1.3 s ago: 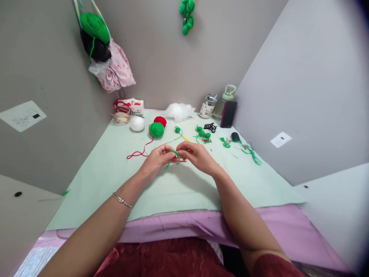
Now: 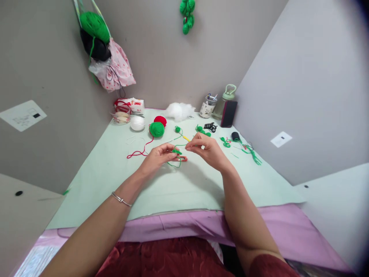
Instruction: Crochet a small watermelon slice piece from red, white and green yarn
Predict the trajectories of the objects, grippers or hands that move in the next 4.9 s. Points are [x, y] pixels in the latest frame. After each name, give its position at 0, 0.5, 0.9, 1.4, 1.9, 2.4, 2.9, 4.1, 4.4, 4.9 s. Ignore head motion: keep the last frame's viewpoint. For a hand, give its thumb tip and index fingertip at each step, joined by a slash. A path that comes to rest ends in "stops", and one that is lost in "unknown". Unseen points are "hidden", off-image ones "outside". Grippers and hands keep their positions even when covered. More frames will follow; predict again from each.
metal yarn needle: [183, 145] [183, 147] [183, 148] [183, 153] [183, 146] [184, 138] [215, 125] [181, 150] [181, 148] [181, 144]
right hand: [186, 147]/[185, 150] [186, 149]/[184, 153] [186, 150]/[184, 154] [183, 153]/[183, 156] [178, 153]/[173, 151] [187, 139]/[188, 142] [226, 122]/[227, 124] [182, 148]/[182, 151] [179, 151]/[175, 152] [183, 146]/[184, 148]

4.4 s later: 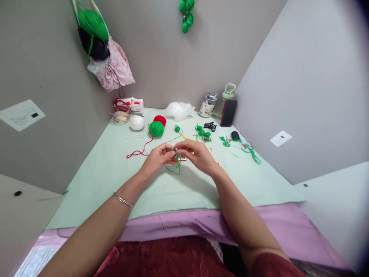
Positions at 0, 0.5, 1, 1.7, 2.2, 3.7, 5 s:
metal yarn needle: [181, 147] [181, 143] [214, 127] [183, 147] [183, 149] hidden hidden
right hand: [178, 150]/[175, 152] [182, 145]/[183, 148] [223, 120]/[220, 124] [186, 144]/[183, 147] [185, 144]/[183, 148] [177, 150]/[171, 153] [171, 150]/[170, 156]

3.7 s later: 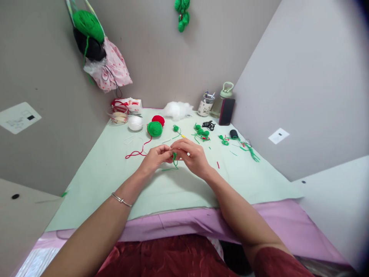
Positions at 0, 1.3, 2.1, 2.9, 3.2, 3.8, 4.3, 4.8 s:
metal yarn needle: hidden hidden [187, 142] [180, 149] [177, 150] hidden hidden [182, 137]
right hand: [175, 149]/[170, 153] [169, 149]/[168, 155] [187, 141]/[189, 144] [182, 147]/[179, 151] [179, 147]/[178, 151] [179, 147]/[175, 146] [175, 148]/[172, 150] [183, 136]/[183, 141]

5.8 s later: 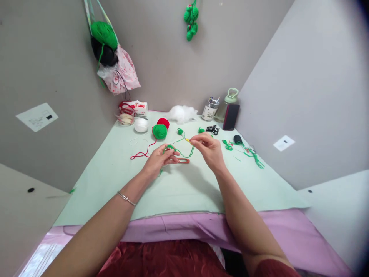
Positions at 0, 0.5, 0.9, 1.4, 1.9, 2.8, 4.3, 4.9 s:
green-edged crochet watermelon piece: [170, 149] [169, 148] [170, 148] [172, 150] [171, 148] [173, 152] [183, 165] [180, 165]
metal yarn needle: [189, 141] [178, 151] [179, 151] [178, 152] [176, 150] hidden [188, 141] [203, 135]
left hand: [177, 149]/[174, 152] [175, 148]/[172, 148] [175, 150]/[173, 148] [178, 151]/[175, 151] [176, 150]/[173, 148] [177, 151]/[175, 152] [188, 170]/[184, 170] [184, 161]/[182, 163]
right hand: [191, 140]/[191, 143] [181, 151]/[178, 154] [182, 151]/[179, 155] [180, 151]/[179, 155] [178, 149]/[178, 153] [178, 153]/[174, 150] [199, 131]/[200, 138] [209, 128]/[209, 133]

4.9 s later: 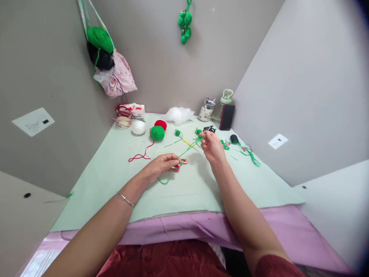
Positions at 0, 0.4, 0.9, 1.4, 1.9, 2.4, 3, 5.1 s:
green-edged crochet watermelon piece: [178, 165] [173, 160] [160, 149] [165, 149] [166, 150] [168, 151] hidden hidden
red thread snips: [182, 162] [182, 162] [182, 162] [184, 149] [177, 152] [178, 152] [184, 173] [184, 173]
left hand: [182, 161]/[180, 164] [174, 153]/[177, 153] [160, 142]/[163, 140] [169, 150]/[164, 142] [171, 152]/[165, 142] [171, 153]/[166, 143] [165, 147]/[164, 142] [165, 145]/[166, 143]
right hand: [205, 129]/[206, 134] [211, 130]/[209, 130] [181, 153]/[183, 151] [189, 148]/[188, 154] [179, 153]/[180, 159] [177, 153]/[180, 160] [183, 149]/[181, 152] [202, 140]/[205, 136]

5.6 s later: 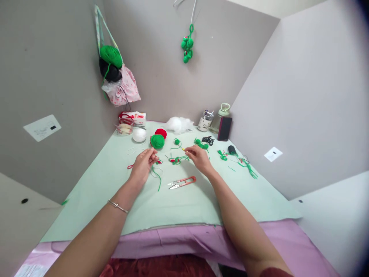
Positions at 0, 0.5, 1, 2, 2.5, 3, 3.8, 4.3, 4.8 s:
green-edged crochet watermelon piece: [157, 161] [164, 161] [171, 162] [170, 160] [171, 161] [174, 166] [167, 159] [164, 156] [163, 156]
small crochet watermelon piece with yarn tail: [175, 160] [171, 162] [173, 166] hidden hidden hidden [169, 168] [167, 163] [168, 163]
metal yarn needle: hidden hidden hidden [178, 156] [177, 158] [177, 163] [183, 158] [187, 154] [199, 160]
right hand: [187, 152]/[186, 152] [174, 167]/[174, 164] [173, 160]/[172, 165] [179, 156]/[178, 158] [179, 158]/[177, 162] [177, 162]/[177, 165] [171, 163]/[169, 165] [186, 155]/[187, 159] [205, 165]/[204, 169]

